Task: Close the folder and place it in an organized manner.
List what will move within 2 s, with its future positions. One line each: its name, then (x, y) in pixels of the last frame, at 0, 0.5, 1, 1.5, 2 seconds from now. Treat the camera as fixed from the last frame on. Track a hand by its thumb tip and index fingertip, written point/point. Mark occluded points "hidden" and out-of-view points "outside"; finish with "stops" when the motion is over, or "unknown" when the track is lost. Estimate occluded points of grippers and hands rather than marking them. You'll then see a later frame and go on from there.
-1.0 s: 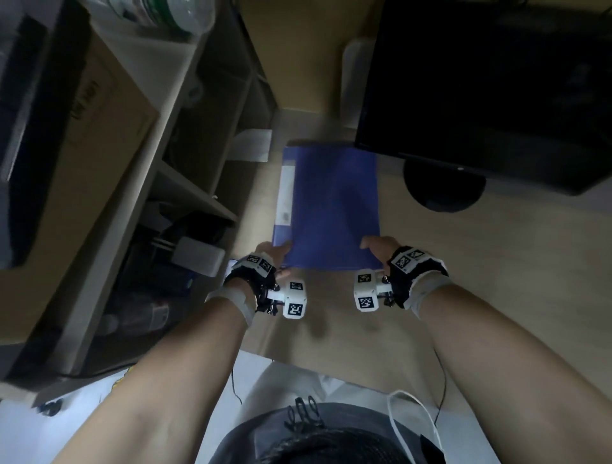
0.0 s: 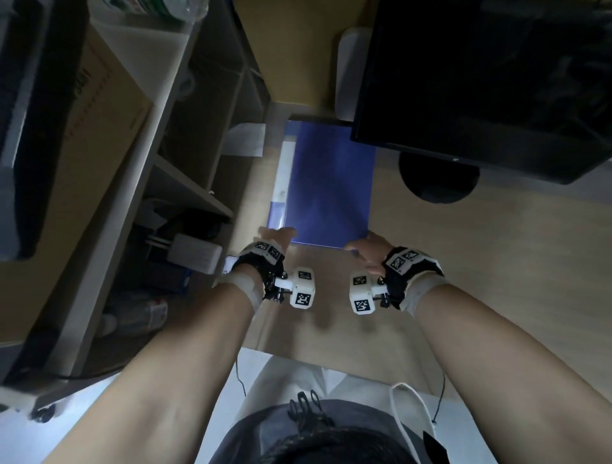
blue plastic folder: (323, 185) (323, 182) (294, 177) (295, 167) (310, 162)
right hand: (344, 247)/(350, 240) (355, 241)/(355, 225) (328, 227)/(332, 210) (327, 224)/(333, 213) (342, 223)/(344, 222)

